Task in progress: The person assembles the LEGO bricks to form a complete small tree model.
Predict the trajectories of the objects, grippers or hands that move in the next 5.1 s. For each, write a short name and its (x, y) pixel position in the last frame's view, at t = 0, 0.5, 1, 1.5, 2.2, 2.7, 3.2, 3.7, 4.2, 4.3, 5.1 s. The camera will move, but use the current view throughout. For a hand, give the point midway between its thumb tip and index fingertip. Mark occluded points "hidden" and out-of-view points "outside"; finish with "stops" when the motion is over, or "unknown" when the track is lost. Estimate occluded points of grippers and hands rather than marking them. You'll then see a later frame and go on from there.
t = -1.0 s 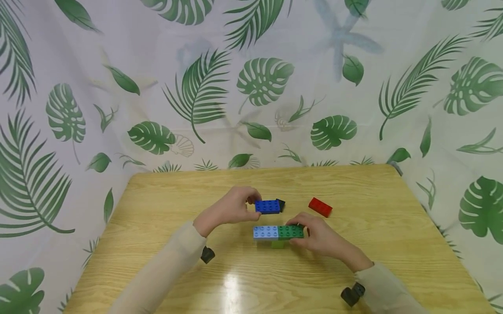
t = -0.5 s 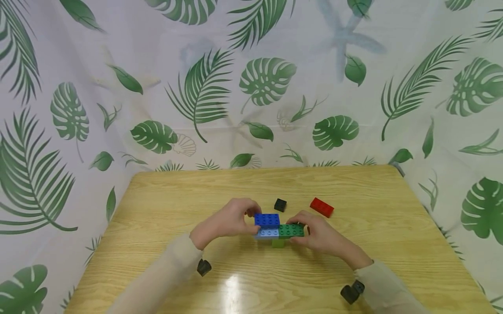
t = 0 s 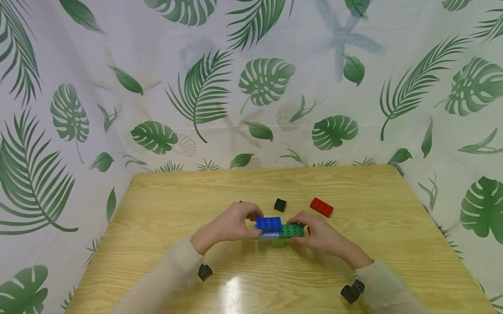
black square LEGO brick: (280, 205) (280, 205) (280, 205) (280, 205) (280, 205) (280, 205) (280, 204) (284, 201) (290, 209) (290, 212) (291, 226)
right hand: (293, 226) (293, 226) (286, 221) (286, 222) (288, 202) (289, 200) (288, 201) (291, 199) (296, 205) (297, 208) (297, 221)

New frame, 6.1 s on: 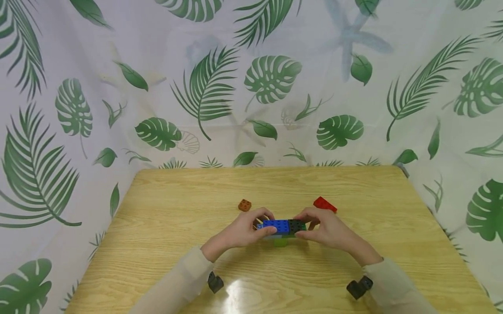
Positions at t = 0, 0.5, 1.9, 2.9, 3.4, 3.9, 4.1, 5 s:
red long LEGO brick: (325, 205) (325, 205) (325, 205) (325, 205) (324, 206) (324, 207) (325, 207) (303, 206)
right hand: (299, 223) (299, 223) (298, 222) (305, 213) (325, 203) (329, 204) (330, 205) (313, 202)

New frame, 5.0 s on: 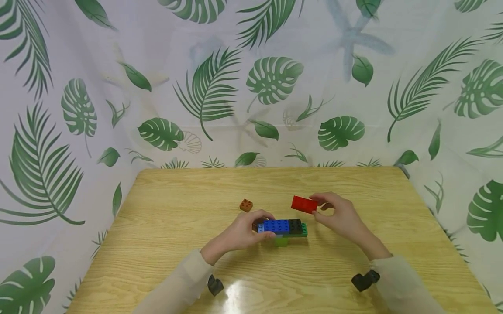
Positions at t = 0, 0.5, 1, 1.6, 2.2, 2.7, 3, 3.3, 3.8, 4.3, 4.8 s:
red long LEGO brick: (304, 205) (290, 216) (286, 222) stops
left hand: (281, 222) (281, 222) (281, 221) (281, 222) (281, 215) (281, 216) (281, 216) (278, 212) (258, 199) (256, 200) (254, 202)
right hand: (314, 202) (301, 211) (297, 217) stops

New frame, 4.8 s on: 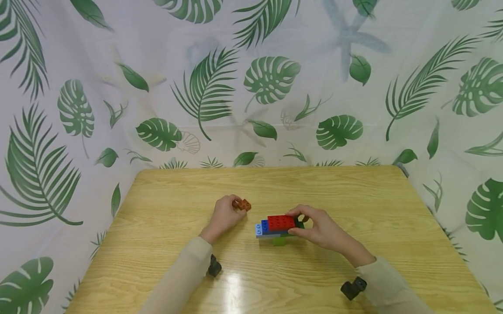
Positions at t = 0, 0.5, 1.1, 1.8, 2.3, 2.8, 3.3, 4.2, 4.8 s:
dark blue long LEGO brick: (272, 231) (271, 231) (272, 231) (278, 232) (278, 232) (278, 232) (274, 231) (267, 230) (264, 203)
black square LEGO brick: (297, 223) (297, 223) (297, 223) (297, 224) (297, 223) (297, 223) (298, 223) (297, 222) (280, 203)
red long LEGO brick: (281, 222) (281, 222) (281, 223) (286, 225) (288, 223) (288, 223) (289, 223) (281, 226) (267, 195)
brown square LEGO brick: (244, 205) (252, 205) (270, 208) (280, 217) (281, 217) (280, 216) (281, 216) (281, 219) (267, 188)
LEGO tree base with lime trunk and light blue and green bricks: (279, 236) (279, 236) (279, 237) (280, 238) (279, 237) (279, 237) (280, 237) (280, 236) (267, 214)
left hand: (252, 202) (260, 203) (275, 206) (283, 214) (287, 214) (288, 213) (287, 215) (281, 220) (265, 198)
right hand: (292, 219) (291, 217) (291, 218) (291, 217) (291, 217) (291, 217) (292, 217) (291, 216) (285, 198)

